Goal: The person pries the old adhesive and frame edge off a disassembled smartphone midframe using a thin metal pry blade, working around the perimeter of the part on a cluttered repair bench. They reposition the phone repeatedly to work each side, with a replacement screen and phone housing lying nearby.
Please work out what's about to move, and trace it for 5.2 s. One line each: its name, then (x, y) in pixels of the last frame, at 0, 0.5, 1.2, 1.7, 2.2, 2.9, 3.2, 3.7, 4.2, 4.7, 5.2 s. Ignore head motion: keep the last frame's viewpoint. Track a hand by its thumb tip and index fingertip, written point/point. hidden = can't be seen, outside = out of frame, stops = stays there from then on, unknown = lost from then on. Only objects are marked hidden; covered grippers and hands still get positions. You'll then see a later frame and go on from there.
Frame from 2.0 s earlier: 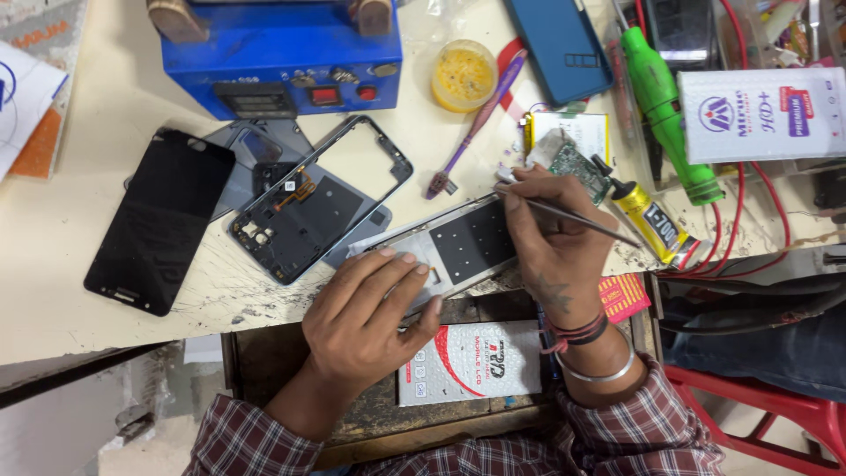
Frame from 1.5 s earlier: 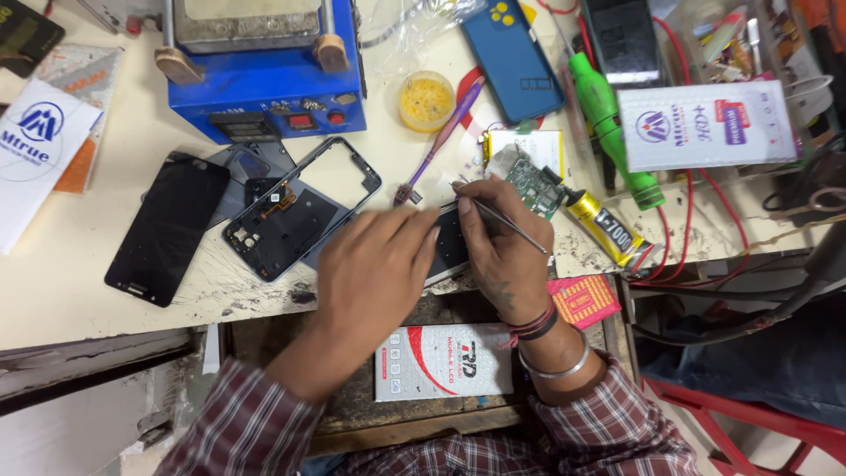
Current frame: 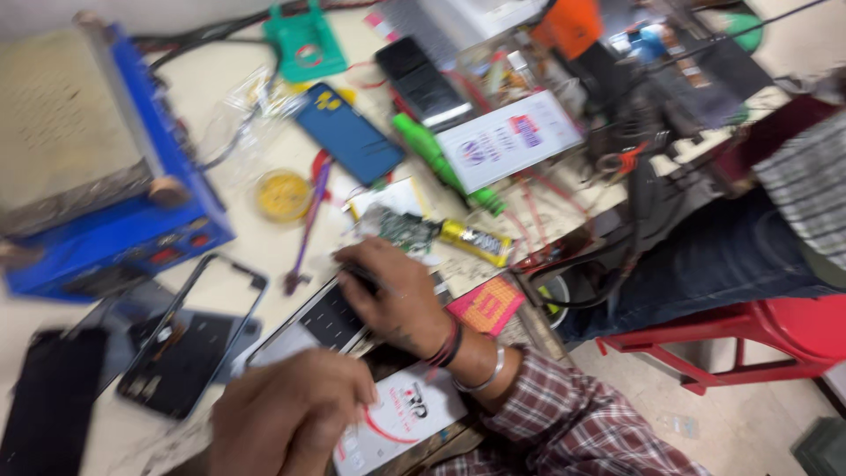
silver phone midframe with black panel: (315, 333) (299, 323) (308, 321) stops
thin metal pry tweezers: (364, 275) (385, 264) (378, 274) (376, 275) (380, 274) (378, 279) (381, 275) (376, 283) (385, 273) stops
left hand: (363, 415)/(352, 419) (336, 375)/(316, 339) (345, 339)/(323, 310) (344, 340)/(322, 306) (343, 338)/(322, 307) stops
right hand: (344, 276)/(343, 257) (342, 261)/(340, 252) (337, 273)/(331, 263) (336, 277)/(327, 271) (339, 272)/(331, 268) (339, 279)/(330, 273) (342, 276)/(333, 269) (340, 280)/(330, 274) (347, 271)/(337, 267) stops

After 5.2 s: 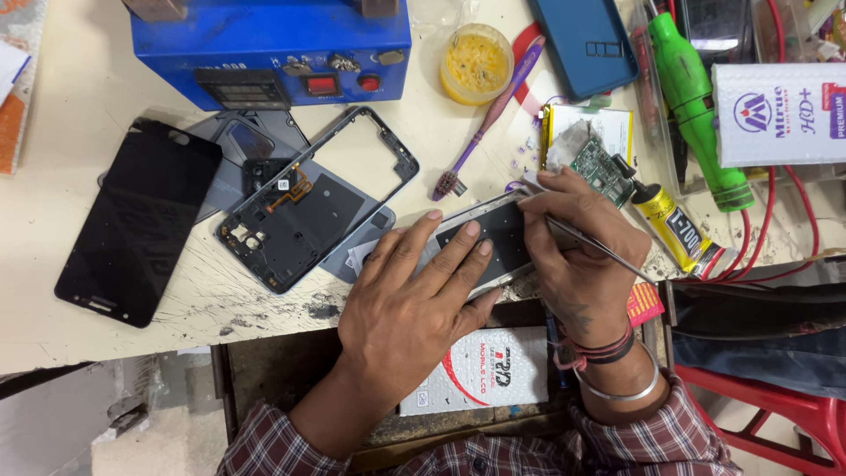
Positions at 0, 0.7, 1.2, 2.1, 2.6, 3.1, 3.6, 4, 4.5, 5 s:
right hand: (532, 211)/(530, 201) (543, 205)/(544, 200) (546, 213)/(547, 212) (542, 212)/(545, 203) (540, 210)/(537, 204) (535, 206)/(542, 190) (537, 208)/(545, 195) (533, 206)/(541, 197) (540, 206)/(548, 200) (540, 210)/(548, 204)

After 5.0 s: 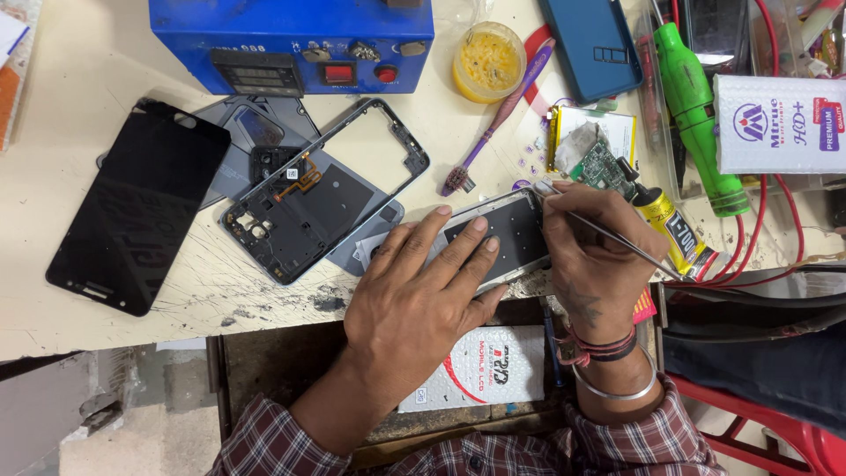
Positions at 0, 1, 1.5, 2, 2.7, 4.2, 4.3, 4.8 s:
thin metal pry tweezers: (608, 234) (595, 235) (603, 237) (610, 239) (621, 247) (619, 254) stops
right hand: (548, 207)/(557, 201) (536, 212)/(538, 204) (549, 213)/(552, 207) (551, 213)/(558, 210) (556, 215)/(564, 221) (552, 225)/(560, 223) stops

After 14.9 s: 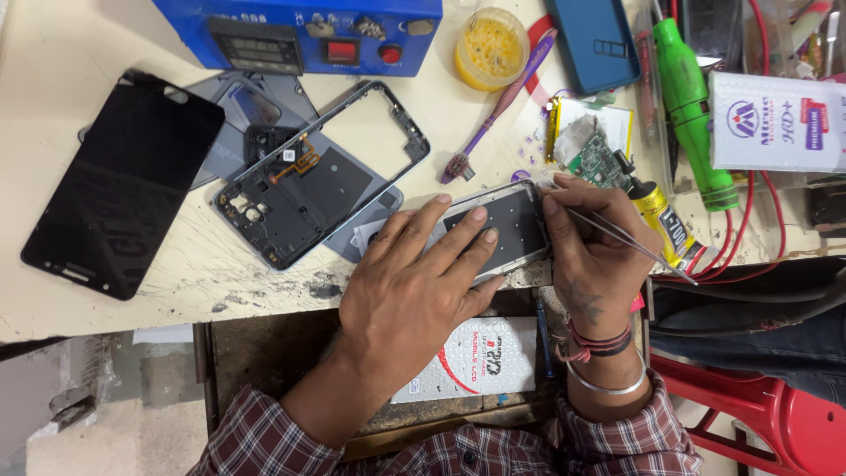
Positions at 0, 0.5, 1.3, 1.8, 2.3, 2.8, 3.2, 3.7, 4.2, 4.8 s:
silver phone midframe with black panel: (465, 241) (464, 246) (445, 254) stops
thin metal pry tweezers: (619, 235) (618, 250) (574, 247) (577, 243) (569, 236) (568, 237) (560, 232) (555, 225) stops
left hand: (496, 285)/(487, 237) (495, 289)/(485, 240) (471, 302)/(468, 256) stops
right hand: (550, 200)/(558, 195) (551, 224)/(564, 202) (599, 275)/(603, 253) (596, 260)/(590, 232) (594, 257)/(578, 230) (595, 257)/(570, 229) (595, 249)/(563, 219) (599, 244)/(562, 215) (591, 240)/(560, 214) (588, 243)/(560, 214)

